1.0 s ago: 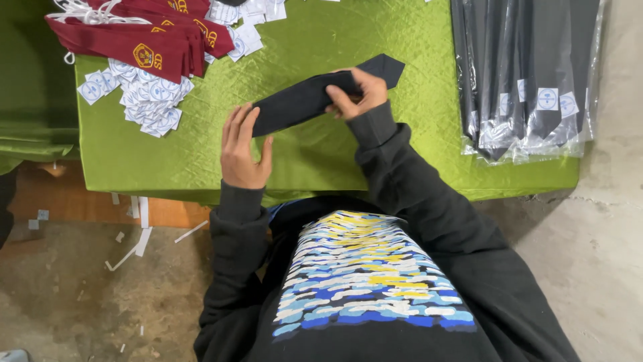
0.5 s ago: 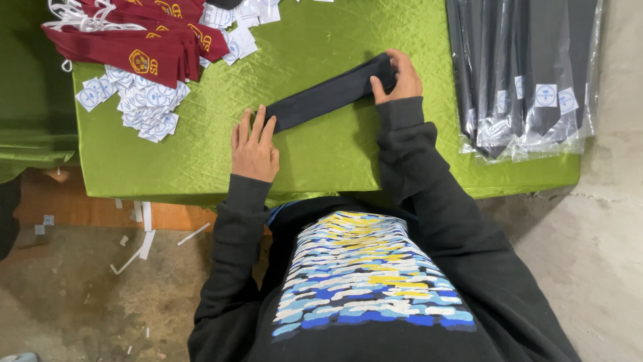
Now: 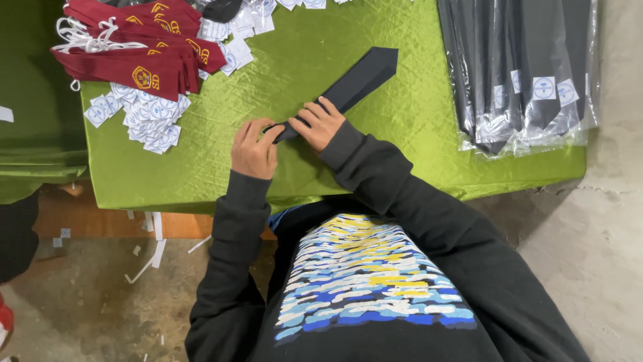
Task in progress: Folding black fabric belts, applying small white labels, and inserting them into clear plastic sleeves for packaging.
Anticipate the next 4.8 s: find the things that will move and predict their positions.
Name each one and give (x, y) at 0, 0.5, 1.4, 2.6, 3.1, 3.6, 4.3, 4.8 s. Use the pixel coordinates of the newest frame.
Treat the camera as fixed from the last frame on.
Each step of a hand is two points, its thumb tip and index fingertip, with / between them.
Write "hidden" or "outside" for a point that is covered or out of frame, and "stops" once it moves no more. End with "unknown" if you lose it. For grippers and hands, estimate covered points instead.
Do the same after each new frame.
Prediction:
black folded necktie: (337, 98) (303, 95) (351, 90) (351, 111) (351, 107) (352, 107) (352, 108) (357, 103)
left hand: (266, 136)/(281, 130) (217, 88)/(237, 81) (345, 113)/(335, 90) (312, 152)/(310, 145) (343, 154)/(337, 121) (347, 157)/(350, 129) stops
right hand: (296, 124)/(292, 121) (360, 106)/(357, 109) (352, 105)/(354, 104) (385, 49)/(386, 47) (375, 66)/(373, 51) (368, 74)/(365, 45) (357, 81)/(350, 55) (389, 47)/(406, 52)

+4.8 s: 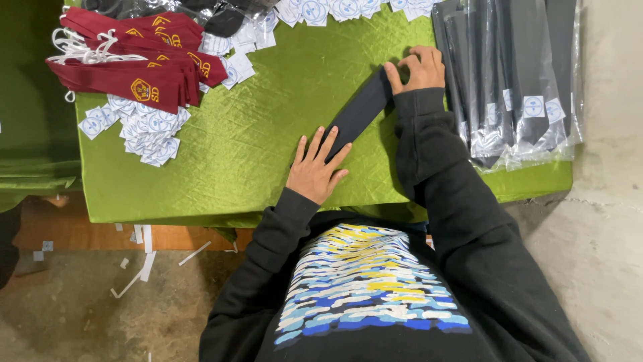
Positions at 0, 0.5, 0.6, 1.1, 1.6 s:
black folded necktie: (357, 116) (356, 117) (356, 116) (358, 123) (380, 130)
left hand: (347, 170)/(351, 142) (347, 170)/(351, 142) (347, 169)/(351, 142) (363, 135)/(347, 101) (380, 179)/(388, 196)
right hand: (387, 63)/(403, 68) (377, 78)/(387, 60) (374, 85)/(385, 56) (369, 69)/(359, 77) (387, 59)/(377, 62)

